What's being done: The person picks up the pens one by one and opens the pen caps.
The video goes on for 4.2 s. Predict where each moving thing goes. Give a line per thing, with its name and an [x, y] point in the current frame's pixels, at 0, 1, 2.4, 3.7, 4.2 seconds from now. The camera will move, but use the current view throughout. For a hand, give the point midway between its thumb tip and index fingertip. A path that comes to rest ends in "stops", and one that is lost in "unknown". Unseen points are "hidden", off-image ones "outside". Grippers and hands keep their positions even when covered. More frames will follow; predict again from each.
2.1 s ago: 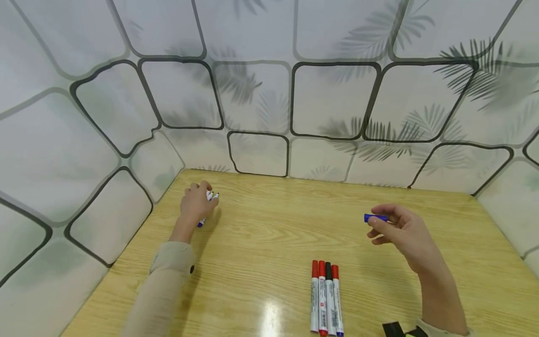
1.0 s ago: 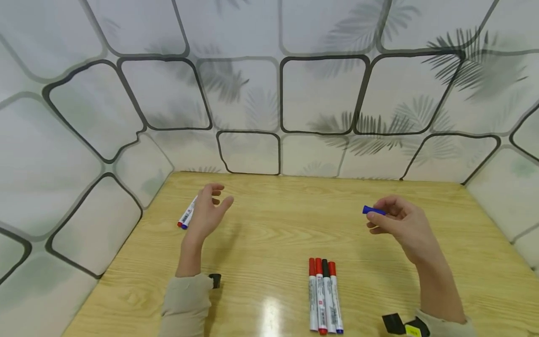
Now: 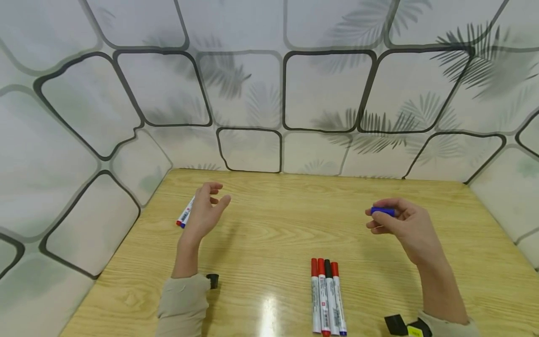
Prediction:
blue marker cap: [383, 212] [392, 201] [437, 200] [444, 223] [434, 230]
right hand: [371, 211] [387, 201] [431, 197] [438, 220] [433, 227]

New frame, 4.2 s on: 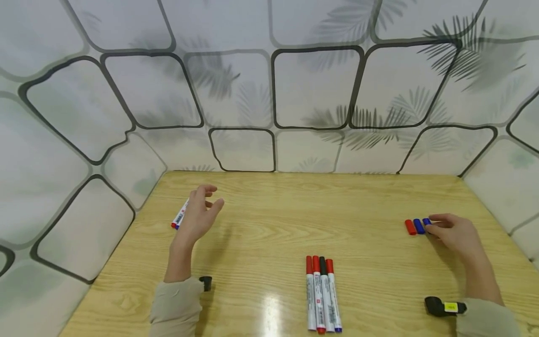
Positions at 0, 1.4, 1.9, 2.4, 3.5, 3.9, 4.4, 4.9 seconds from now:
left hand: [220, 194] [221, 196] [222, 196] [232, 197] [295, 244] [310, 265] [310, 284] [308, 285]
right hand: [427, 221] [427, 221] [430, 220] [429, 206] [380, 205] [373, 206] [368, 209] [359, 219]

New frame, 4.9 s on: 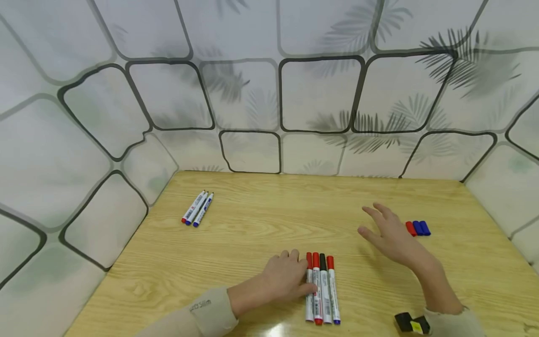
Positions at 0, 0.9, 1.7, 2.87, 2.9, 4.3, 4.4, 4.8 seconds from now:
white marker with red tip: [309, 291] [293, 281] [288, 231] [302, 222] [301, 222] [312, 234] stops
red marker cap: [309, 260] [307, 257] [303, 207] [328, 224] [328, 225] [338, 239] stops
left hand: [309, 279] [294, 276] [293, 226] [305, 223] [306, 223] [316, 235] stops
right hand: [359, 218] [355, 224] [355, 224] [338, 228] [337, 228] [328, 240] stops

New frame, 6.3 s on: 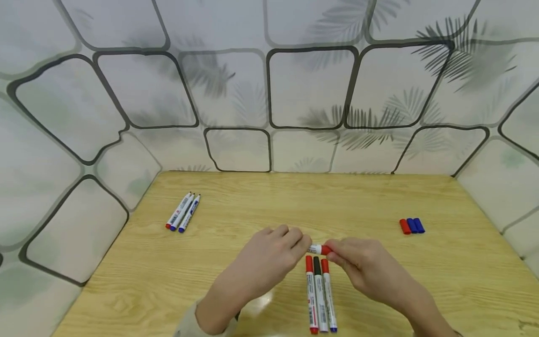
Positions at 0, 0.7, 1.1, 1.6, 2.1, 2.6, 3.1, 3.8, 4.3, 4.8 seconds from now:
white marker with red tip: [307, 248] [306, 250] [310, 253] [259, 228] [273, 227] [267, 224] [245, 209] [225, 200] [204, 193] [205, 198]
red marker cap: [328, 250] [327, 251] [333, 253] [383, 221] [366, 225] [368, 226] [369, 227] [366, 226] stops
left hand: [303, 246] [301, 253] [305, 254] [263, 233] [272, 231] [270, 226] [251, 211] [227, 191] [208, 182] [210, 190]
right hand: [323, 251] [324, 257] [330, 256] [378, 226] [359, 229] [359, 230] [359, 230] [358, 230] [352, 231] [351, 232]

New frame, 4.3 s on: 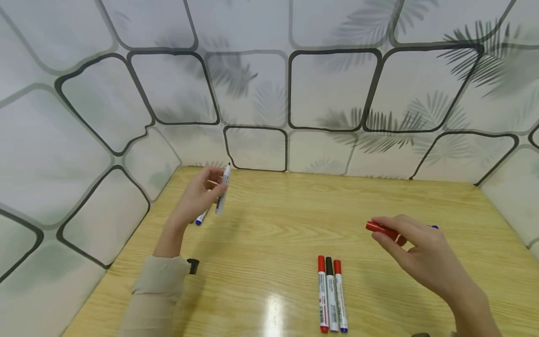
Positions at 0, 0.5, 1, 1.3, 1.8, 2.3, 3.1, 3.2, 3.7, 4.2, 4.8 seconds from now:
white marker with red tip: [223, 188] [223, 193] [215, 199] [217, 195] hidden hidden [216, 197] [216, 197] [216, 198] [216, 198] [214, 203]
left hand: [227, 179] [227, 186] [219, 194] [214, 198] [216, 197] [214, 197] [212, 198] [211, 199] [211, 200] [214, 199] [235, 181]
right hand: [369, 232] [368, 233] [367, 236] [371, 237] [373, 240] [373, 239] [372, 239] [371, 240] [373, 239] [377, 237] [382, 230]

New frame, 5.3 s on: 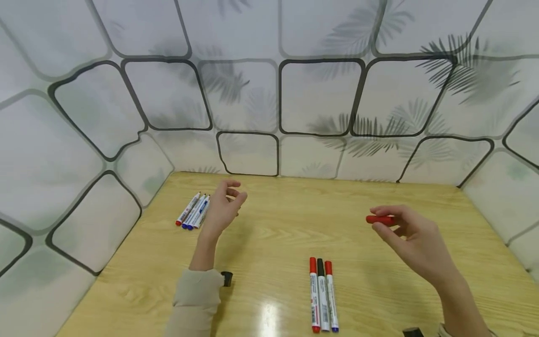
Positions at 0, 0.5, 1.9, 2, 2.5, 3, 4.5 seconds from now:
red marker cap: [380, 220] [388, 215] [410, 202] [417, 200] [432, 201] [438, 215] [428, 230]
left hand: [244, 188] [252, 194] [248, 193] [248, 193] [247, 193] [248, 194] [263, 203]
right hand: [373, 222] [394, 214] [412, 205] [418, 203] [431, 201] [439, 213] [431, 229]

